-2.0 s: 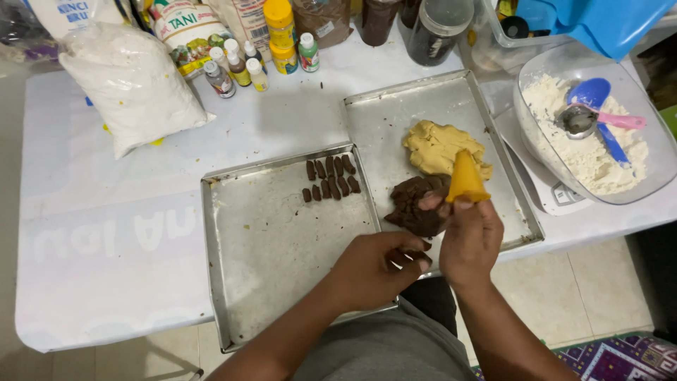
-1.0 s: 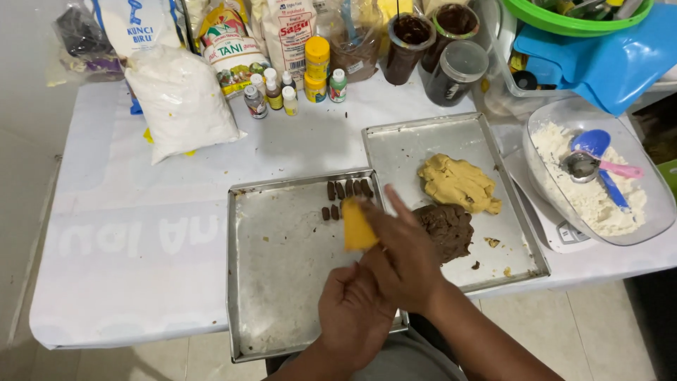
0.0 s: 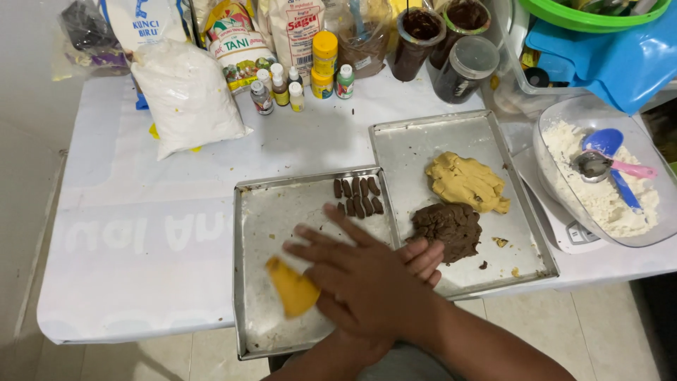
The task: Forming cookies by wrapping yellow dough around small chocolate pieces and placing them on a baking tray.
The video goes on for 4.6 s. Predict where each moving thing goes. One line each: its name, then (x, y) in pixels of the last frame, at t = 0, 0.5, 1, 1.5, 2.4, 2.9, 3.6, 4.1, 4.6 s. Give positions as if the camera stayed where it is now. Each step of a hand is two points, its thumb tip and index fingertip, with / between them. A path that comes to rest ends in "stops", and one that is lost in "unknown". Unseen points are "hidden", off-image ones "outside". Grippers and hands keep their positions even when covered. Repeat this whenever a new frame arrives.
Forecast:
yellow plastic cone nozzle: (292, 288) (328, 249) (359, 223) (358, 237) (356, 262) (359, 264) (369, 247) (359, 253) (355, 255)
small chocolate dough piece: hidden hidden hidden hidden (352, 259) (356, 260) (369, 245) hidden hidden
left hand: (390, 265)/(423, 241) (381, 263)/(388, 251) (318, 245)/(325, 235) (374, 249)/(390, 226) unknown
right hand: (320, 291)/(299, 276) (340, 259)/(341, 253) (366, 235)/(355, 250) (366, 259)/(358, 287) (366, 270)/(361, 291) (368, 272)/(360, 289) (375, 258)/(369, 272) (368, 265)/(378, 282) (362, 270)/(378, 286)

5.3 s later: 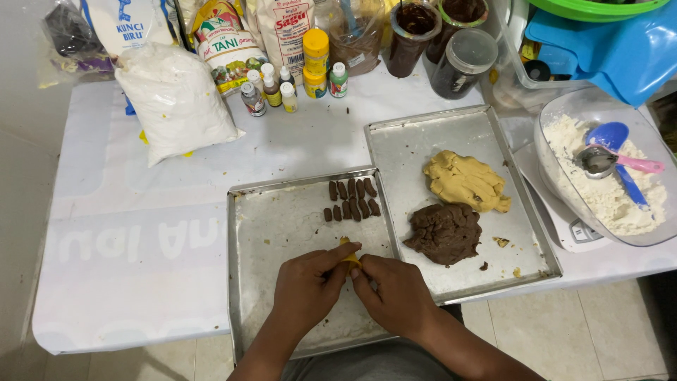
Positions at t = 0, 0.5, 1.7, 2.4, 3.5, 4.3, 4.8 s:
yellow plastic cone nozzle: (349, 254) (346, 240) (340, 237) (321, 234) (343, 249) (343, 235) (335, 224)
left hand: (346, 263)/(357, 244) (311, 232)/(325, 215) (339, 223)/(348, 226) (307, 219)/(332, 224) (341, 236)/(340, 236) (342, 235)/(358, 244) (336, 224)/(352, 237)
right hand: (356, 272)/(371, 287) (356, 256)/(368, 269) (350, 242)/(354, 241) (344, 263)/(343, 248) (348, 255)/(354, 250) (358, 260)/(362, 256) (355, 246)/(355, 244)

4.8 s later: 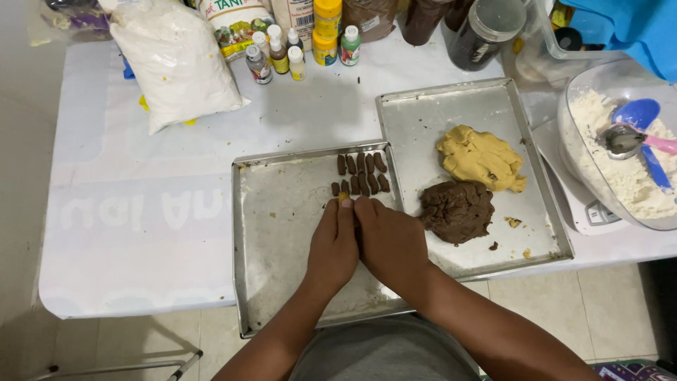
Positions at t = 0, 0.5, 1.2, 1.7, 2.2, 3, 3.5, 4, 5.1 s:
yellow plastic cone nozzle: (343, 198) (333, 191) (351, 218) (333, 201) (339, 194) (352, 201) (355, 203) (336, 179) (335, 181)
left hand: (344, 198)/(360, 213) (330, 178)/(335, 181) (350, 212)/(357, 217) (336, 192)/(333, 198) (342, 190)/(346, 199) (353, 200)/(370, 219) (356, 205)/(371, 222) (342, 176)/(336, 184) (335, 180)/(349, 196)
right hand: (363, 221)/(362, 220) (347, 204)/(347, 206) (361, 239)/(370, 233) (350, 213)/(355, 219) (354, 219)/(359, 219) (372, 216)/(373, 225) (375, 220)/(373, 228) (360, 198)/(360, 210) (351, 184)/(354, 205)

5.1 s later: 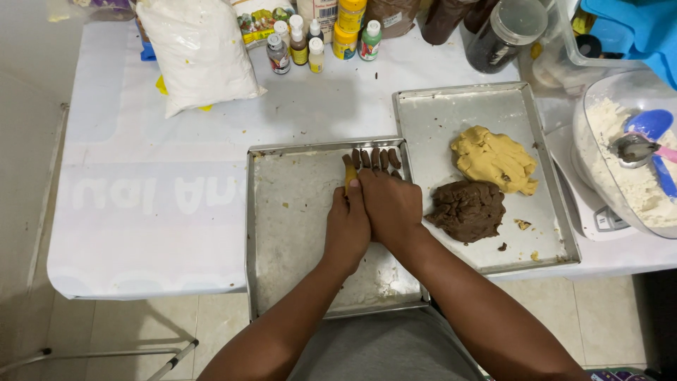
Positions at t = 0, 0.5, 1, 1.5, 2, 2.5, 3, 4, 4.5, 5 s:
yellow plastic cone nozzle: (350, 176) (350, 175) (359, 175) (360, 188) (361, 190) (359, 194) (358, 194) (369, 209) (373, 221) (387, 229)
left hand: (352, 175)/(363, 192) (349, 174)/(358, 189) (337, 174)/(346, 188) (347, 164)/(349, 168) (349, 165)/(353, 170) (348, 168)/(352, 175) (347, 168)/(352, 176) (342, 154)/(334, 160) stops
right hand: (366, 180)/(368, 201) (363, 177)/(365, 199) (368, 183)/(372, 189) (368, 196)/(368, 201) (369, 198)/(367, 197) (367, 199)/(365, 204) (368, 201)/(364, 200) (378, 218)/(374, 215) (379, 219)/(377, 214) (388, 219)/(384, 213)

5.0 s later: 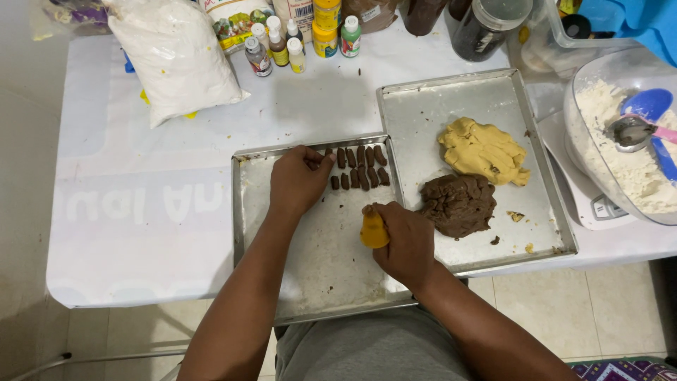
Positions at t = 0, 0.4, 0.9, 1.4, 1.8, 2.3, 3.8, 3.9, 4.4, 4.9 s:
yellow plastic cone nozzle: (373, 229) (374, 218) (375, 215) (372, 214) (381, 214) (390, 219) (514, 204) (525, 208) (457, 262) (370, 248)
left hand: (330, 156)/(320, 162) (327, 155)/(318, 162) (329, 153)/(320, 160) (343, 162)/(342, 170) (376, 210)/(373, 194) (386, 216)/(383, 204) (435, 246)/(439, 237) (445, 249)/(444, 238) (447, 275)/(455, 249) (379, 264)/(371, 224)
right hand: (374, 219)/(370, 213) (377, 211)/(373, 207) (375, 210)/(373, 205) (375, 211)/(371, 208) (378, 207)/(379, 208) (379, 210)/(384, 205) (512, 213)/(513, 172) (527, 217)/(532, 169) (447, 259)/(431, 225) (457, 224)/(466, 197)

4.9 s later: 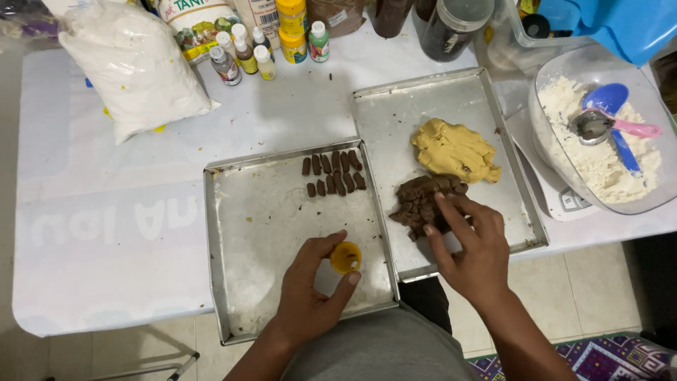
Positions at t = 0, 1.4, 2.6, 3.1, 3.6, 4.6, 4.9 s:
left hand: (355, 272)/(346, 233) (358, 275)/(348, 236) (363, 275)/(352, 240) (362, 268)/(354, 235) (358, 263)/(350, 232) (360, 271)/(354, 238) (338, 253)/(337, 227)
right hand: (432, 226)/(438, 199) (455, 228)/(462, 222) (422, 265)/(419, 247) (433, 246)/(433, 230) (470, 223)/(478, 207) (477, 227)/(459, 237) (442, 234)/(424, 251)

